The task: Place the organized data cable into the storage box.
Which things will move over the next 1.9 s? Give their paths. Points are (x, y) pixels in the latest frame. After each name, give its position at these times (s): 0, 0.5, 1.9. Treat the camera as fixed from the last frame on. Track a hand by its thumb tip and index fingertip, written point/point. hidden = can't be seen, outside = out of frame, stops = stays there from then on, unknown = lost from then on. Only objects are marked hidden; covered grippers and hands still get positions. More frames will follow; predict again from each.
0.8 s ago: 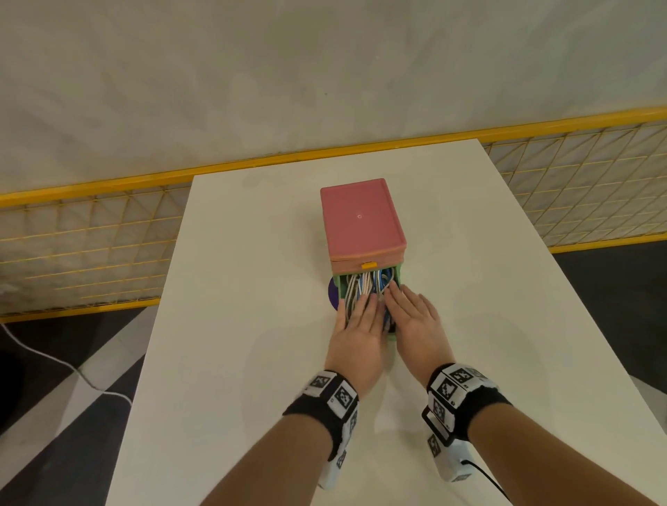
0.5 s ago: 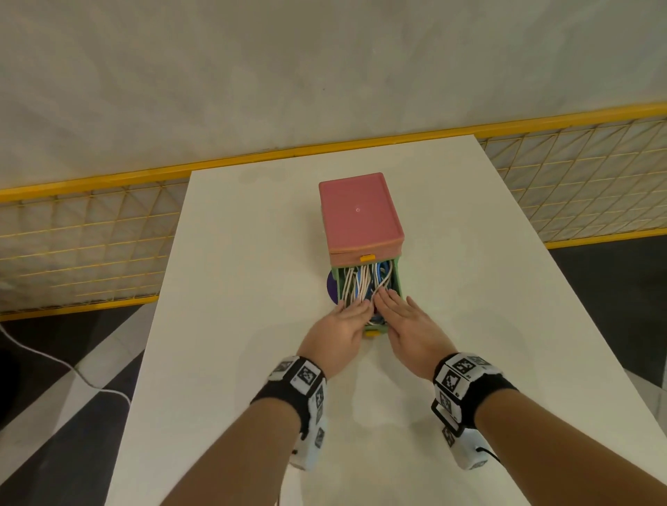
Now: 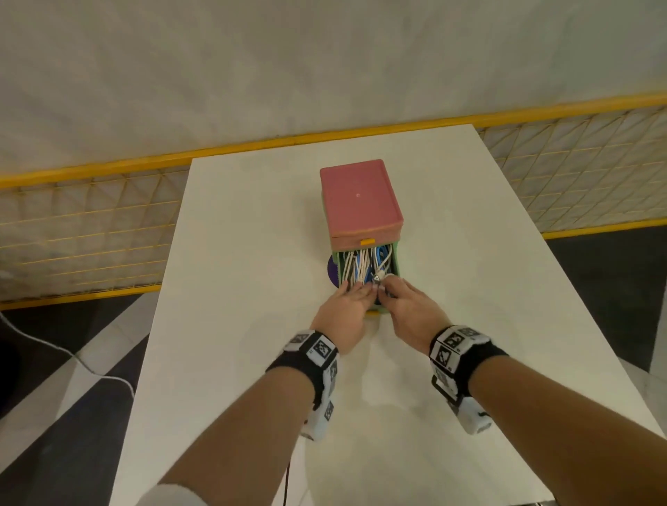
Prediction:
green drawer with yellow handle: (367, 280) (369, 281) (369, 263)
left hand: (357, 309)/(376, 280) (328, 254)/(339, 214) (322, 267)/(339, 217)
right hand: (396, 316)/(383, 303) (403, 304)/(378, 285) (372, 277)/(392, 242)

